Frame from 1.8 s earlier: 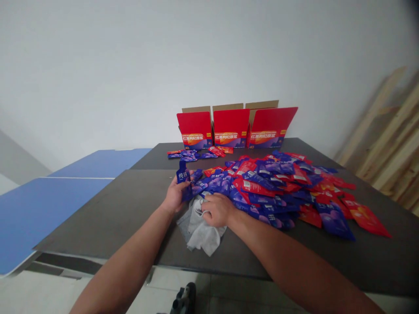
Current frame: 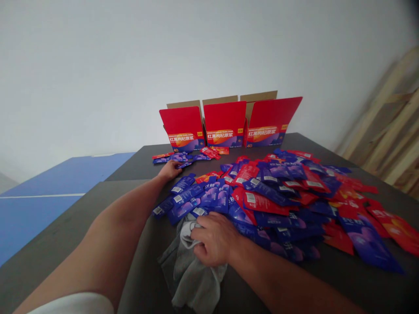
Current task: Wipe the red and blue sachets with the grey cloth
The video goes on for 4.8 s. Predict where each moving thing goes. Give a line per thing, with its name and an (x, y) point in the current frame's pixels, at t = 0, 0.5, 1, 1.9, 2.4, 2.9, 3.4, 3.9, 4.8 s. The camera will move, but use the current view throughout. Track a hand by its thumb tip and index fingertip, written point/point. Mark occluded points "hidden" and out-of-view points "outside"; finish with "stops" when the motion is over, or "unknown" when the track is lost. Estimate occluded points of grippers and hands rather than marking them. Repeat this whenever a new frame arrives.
grey cloth: (193, 272) (192, 267) (197, 252) (204, 249) (199, 251) (199, 252) (204, 246) (193, 256) (206, 242)
blue sachet: (179, 164) (147, 169) (183, 196) (192, 207) (184, 205) (191, 212) (189, 213) (187, 207) (186, 212)
left hand: (182, 171)/(183, 166) (149, 172)/(150, 168) (182, 194)/(184, 188) (191, 205)/(201, 193) (180, 195)/(198, 195) (186, 195)/(203, 203) (184, 196)/(203, 202) (187, 195)/(194, 210) (186, 200)/(195, 207)
right hand: (196, 246)/(197, 243) (194, 243)/(193, 238) (203, 219)/(196, 205) (218, 208)/(207, 195) (212, 218)/(199, 205) (207, 223)/(192, 210) (216, 209)/(209, 189) (200, 231)/(184, 227) (218, 209)/(211, 187)

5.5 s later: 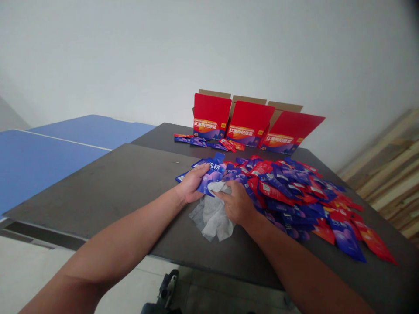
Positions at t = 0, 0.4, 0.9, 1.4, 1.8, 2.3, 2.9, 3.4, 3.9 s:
grey cloth: (213, 215) (218, 211) (211, 213) (215, 213) (217, 214) (213, 215) (210, 218) (209, 219) (210, 223)
blue sachet: (212, 174) (216, 185) (209, 177) (214, 184) (215, 192) (189, 151) (189, 170) (178, 176) (178, 176)
left hand: (212, 166)/(219, 166) (218, 175)/(224, 173) (208, 164)/(222, 170) (210, 163)/(229, 173) (225, 181)/(229, 179) (195, 154)/(198, 147) (195, 171)/(187, 167) (185, 160)/(180, 167) (193, 151)/(190, 143)
right hand: (226, 198)/(212, 190) (232, 191)/(225, 174) (223, 200)/(211, 192) (225, 195)/(215, 183) (229, 192)/(224, 175) (225, 199)/(217, 191) (220, 204)/(211, 197) (217, 205)/(210, 201) (218, 208)/(210, 203)

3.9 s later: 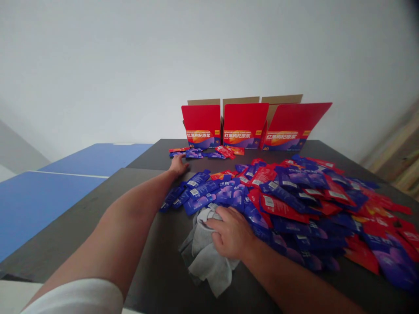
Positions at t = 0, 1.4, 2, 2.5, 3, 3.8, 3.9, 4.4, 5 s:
grey cloth: (208, 253) (205, 251) (208, 248) (212, 244) (215, 239) (209, 246) (210, 246) (212, 239) (207, 241)
blue sachet: (190, 155) (187, 153) (201, 195) (205, 211) (206, 209) (203, 217) (206, 215) (197, 199) (202, 194)
left hand: (189, 164)/(186, 156) (187, 158)/(186, 158) (205, 195)/(205, 184) (207, 198)/(216, 191) (205, 198)/(218, 198) (204, 188)/(222, 204) (209, 192)/(222, 206) (196, 184)/(212, 189) (201, 184)/(211, 185)
right hand: (216, 233)/(207, 226) (214, 229)/(206, 222) (218, 222)/(203, 213) (225, 214)/(214, 198) (232, 209)/(228, 186) (220, 216)/(210, 200) (222, 214)/(216, 194) (229, 212)/(225, 187) (222, 222)/(205, 214)

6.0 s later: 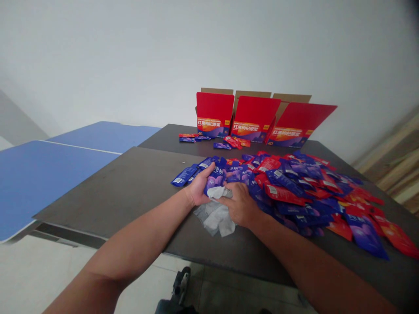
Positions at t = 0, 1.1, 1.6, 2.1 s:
blue sachet: (215, 175) (188, 150) (196, 169) (191, 174)
left hand: (215, 164)/(231, 175) (196, 154)/(193, 145) (205, 171)/(196, 164) (192, 159)/(190, 166)
right hand: (228, 200)/(214, 194) (233, 194)/(227, 175) (231, 195)/(223, 177) (228, 197)/(220, 180)

